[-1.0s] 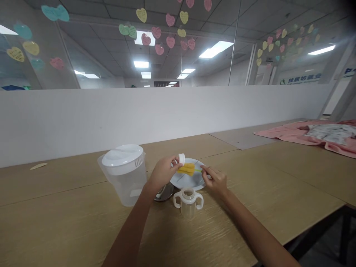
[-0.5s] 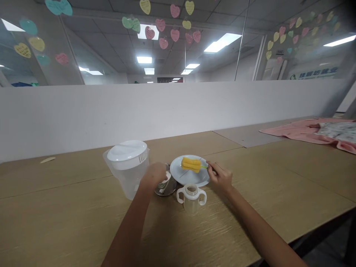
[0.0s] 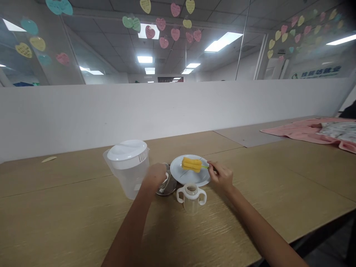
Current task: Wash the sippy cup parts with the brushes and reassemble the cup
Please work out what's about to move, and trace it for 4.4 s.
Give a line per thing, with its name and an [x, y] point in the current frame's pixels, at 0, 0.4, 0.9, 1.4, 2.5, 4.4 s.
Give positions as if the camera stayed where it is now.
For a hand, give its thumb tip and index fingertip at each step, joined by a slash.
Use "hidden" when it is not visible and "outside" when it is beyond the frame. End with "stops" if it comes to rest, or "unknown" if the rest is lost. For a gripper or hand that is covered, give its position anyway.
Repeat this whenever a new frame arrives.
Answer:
yellow sponge brush with green handle: [199, 165] [199, 167] [199, 167] [201, 163] [193, 156] [210, 163]
clear sippy cup body with white handles: [191, 198] [191, 198] [191, 198] [197, 199] [171, 157] [222, 207]
white screw ring: [166, 177] [164, 178] [161, 180] [158, 182] stops
left hand: [163, 177]/[165, 176] [162, 176]/[163, 174] [162, 179]/[163, 176] [204, 203]/[198, 187] [177, 160]/[175, 147] [231, 215]/[227, 186]
right hand: [211, 166]/[207, 164] [211, 167]/[207, 165] [210, 166]/[207, 165] [212, 165]/[209, 164] [205, 166]/[203, 164] [215, 178]/[216, 180]

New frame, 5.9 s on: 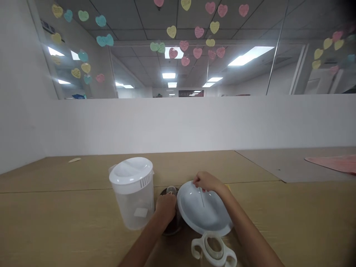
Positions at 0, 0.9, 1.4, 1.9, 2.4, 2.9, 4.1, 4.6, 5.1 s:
clear silicone spout with straw: hidden [196, 185] [193, 189] [196, 189] [201, 191] [203, 193] [202, 199] [201, 190] [214, 190]
left hand: [171, 205]/[174, 206] [200, 188]/[196, 198] [196, 190]/[195, 201] [198, 193]/[203, 200] [202, 194]/[201, 206] [207, 194]/[198, 209] [205, 203]/[202, 212] [207, 195]/[204, 206] [215, 194]/[215, 205]
right hand: [200, 186]/[196, 188] [216, 160]/[205, 152] [218, 181]/[209, 200] [228, 183]/[214, 202] [230, 170]/[216, 197] [227, 162]/[219, 191] [212, 170]/[212, 195] [197, 181]/[187, 180] [230, 172]/[215, 175]

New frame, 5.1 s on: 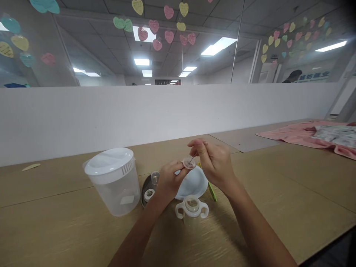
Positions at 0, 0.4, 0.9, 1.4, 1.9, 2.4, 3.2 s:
thin wire straw brush: [193, 158] [242, 153] [209, 160] [202, 162] [181, 161] [186, 157] [183, 168]
clear silicone spout with straw: [189, 163] [183, 170] [183, 169] [183, 166] [178, 165] [182, 162] [164, 159]
left hand: [190, 167]/[190, 175] [182, 170]/[184, 181] [184, 171]/[187, 176] [183, 169]/[185, 176] [179, 167]/[178, 179] [180, 165]/[179, 176] [171, 161]/[172, 161]
right hand: [196, 143]/[188, 150] outside/[290, 141] [240, 146]/[212, 149] [233, 148]/[206, 146] [183, 149]/[173, 161] [193, 141]/[183, 147] [195, 155]/[192, 157]

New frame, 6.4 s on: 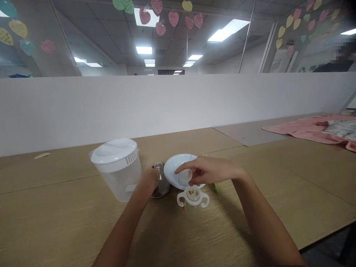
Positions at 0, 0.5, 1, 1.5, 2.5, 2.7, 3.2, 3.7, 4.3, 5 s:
clear sippy cup body with white handles: [193, 201] [193, 201] [193, 201] [193, 201] [193, 203] [193, 207] stops
white screw ring: hidden [174, 150] [190, 154] [191, 157] [204, 182] [198, 186] [193, 192] stops
clear silicone spout with straw: [186, 177] [187, 179] [185, 156] [186, 161] [207, 175] [200, 180] [193, 185] stops
left hand: [154, 181]/[157, 183] [167, 153]/[170, 150] [179, 162]/[179, 170] [180, 166]/[173, 181] [194, 208]/[191, 188] [194, 207]/[190, 186] [194, 207]/[188, 183] [193, 208]/[189, 184] [195, 208]/[187, 184] [196, 208]/[185, 184]
right hand: [193, 182]/[179, 179] [185, 180]/[180, 163] [184, 168]/[180, 157] [187, 175]/[181, 160] [199, 183]/[198, 174] [191, 189]/[197, 179] [193, 194]/[187, 187] [201, 190]/[190, 177] [200, 189]/[193, 178] [191, 202]/[188, 186]

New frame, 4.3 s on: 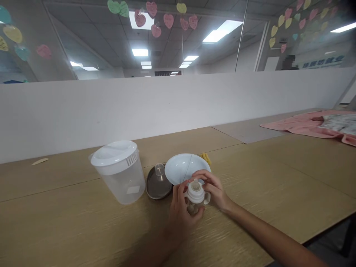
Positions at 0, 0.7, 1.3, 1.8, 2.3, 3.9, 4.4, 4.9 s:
clear sippy cup body with white handles: [194, 206] [194, 205] [195, 206] [193, 205] [198, 206] [194, 199] [194, 200] hidden
left hand: [198, 207]/[189, 184] [199, 207]/[187, 183] [202, 207]/[187, 181] [202, 206]/[188, 182] [201, 207]/[196, 187] unknown
right hand: [202, 187]/[194, 177] [194, 201]/[190, 185] [203, 193]/[195, 175] [204, 203]/[196, 202] [210, 190]/[204, 185] [188, 191]/[194, 184] [188, 192]/[192, 187] unknown

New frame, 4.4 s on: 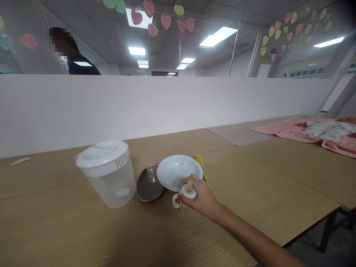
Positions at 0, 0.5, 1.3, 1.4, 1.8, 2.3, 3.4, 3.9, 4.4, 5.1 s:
clear sippy cup body with white handles: [185, 204] hidden hidden hidden [183, 205] [182, 204] [183, 208] [183, 208] [184, 209] [184, 214]
white screw ring: [189, 191] [189, 192] [189, 192] [189, 193] [188, 193] [188, 194] [188, 195] [188, 195] [187, 197] [186, 202]
clear silicone spout with straw: [189, 186] [189, 187] [188, 188] [188, 188] [188, 187] [188, 187] [187, 187] [188, 188] [188, 190] [188, 194]
clear plastic dome cap: [152, 173] [152, 173] [152, 173] [152, 173] [152, 173] [153, 172] [186, 187] [188, 188] [188, 188] [188, 193]

